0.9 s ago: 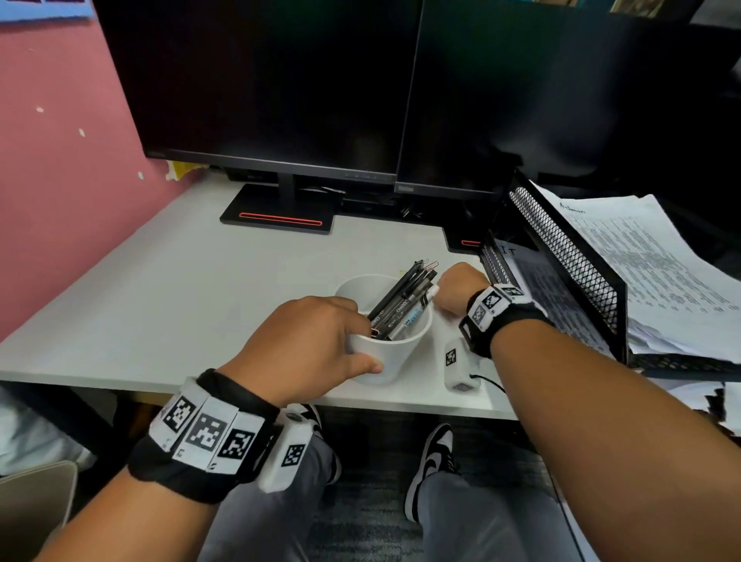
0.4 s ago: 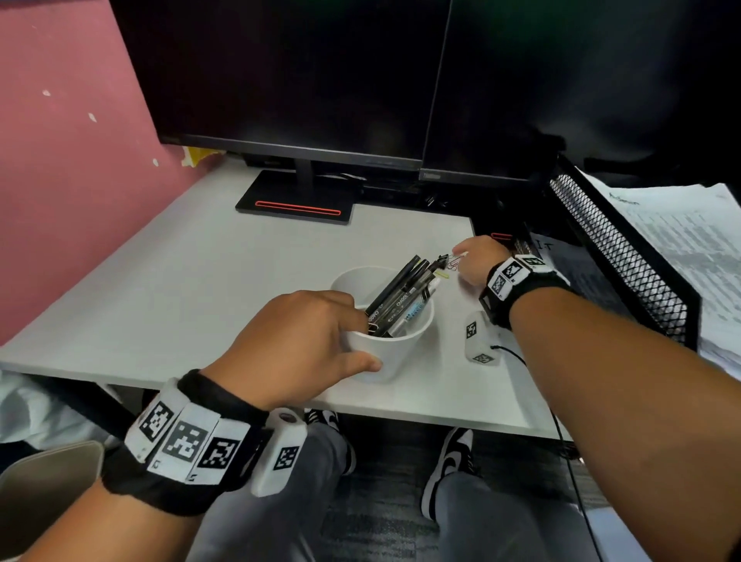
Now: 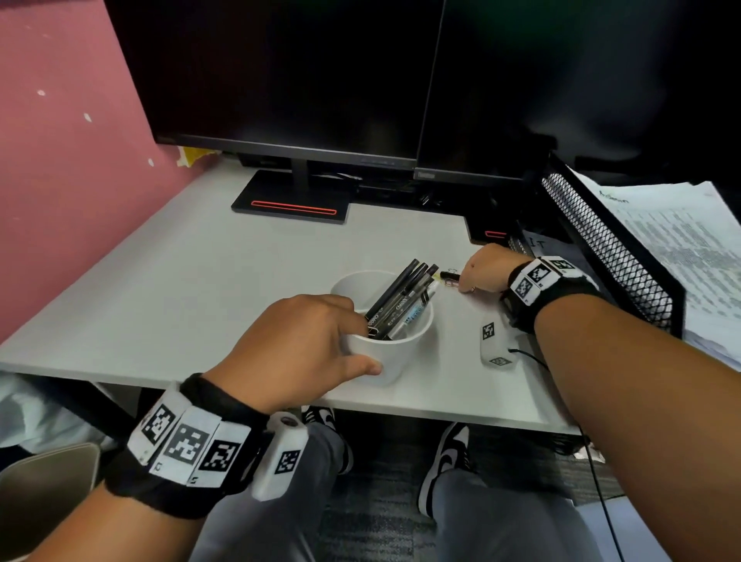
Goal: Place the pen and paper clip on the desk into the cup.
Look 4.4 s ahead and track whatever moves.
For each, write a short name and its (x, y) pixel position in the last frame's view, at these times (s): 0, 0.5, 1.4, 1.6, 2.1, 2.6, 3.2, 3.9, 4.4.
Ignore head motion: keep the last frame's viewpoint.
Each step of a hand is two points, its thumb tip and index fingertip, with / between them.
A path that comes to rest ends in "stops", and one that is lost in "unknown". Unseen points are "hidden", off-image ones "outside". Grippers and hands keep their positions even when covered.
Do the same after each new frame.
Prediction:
white plastic cup with pens: (384, 327) (384, 341) (376, 339) (382, 338) (367, 328) (358, 317) (380, 334) (392, 349) (401, 296)
black binder clip: (450, 277) (453, 326) (445, 313) (450, 300) (462, 267) hidden hidden hidden hidden
yellow paper clip: (437, 277) (437, 277) (437, 277) (437, 277) (437, 277) hidden hidden (368, 301) hidden
left hand: (385, 367)/(368, 356) (387, 380)/(368, 374) (379, 376)/(360, 366) (384, 375)/(365, 363) (371, 366)/(353, 354) (363, 355)/(342, 346) (383, 374)/(360, 360) (396, 381)/(367, 371) (404, 325)/(393, 317)
right hand: (465, 286)/(474, 287) (460, 251)/(443, 249) (448, 331)/(440, 313) (448, 322)/(440, 321) (467, 250)/(460, 255) (416, 284)/(435, 283) (432, 309)/(431, 305) (379, 268)/(368, 269) (512, 340)/(509, 344)

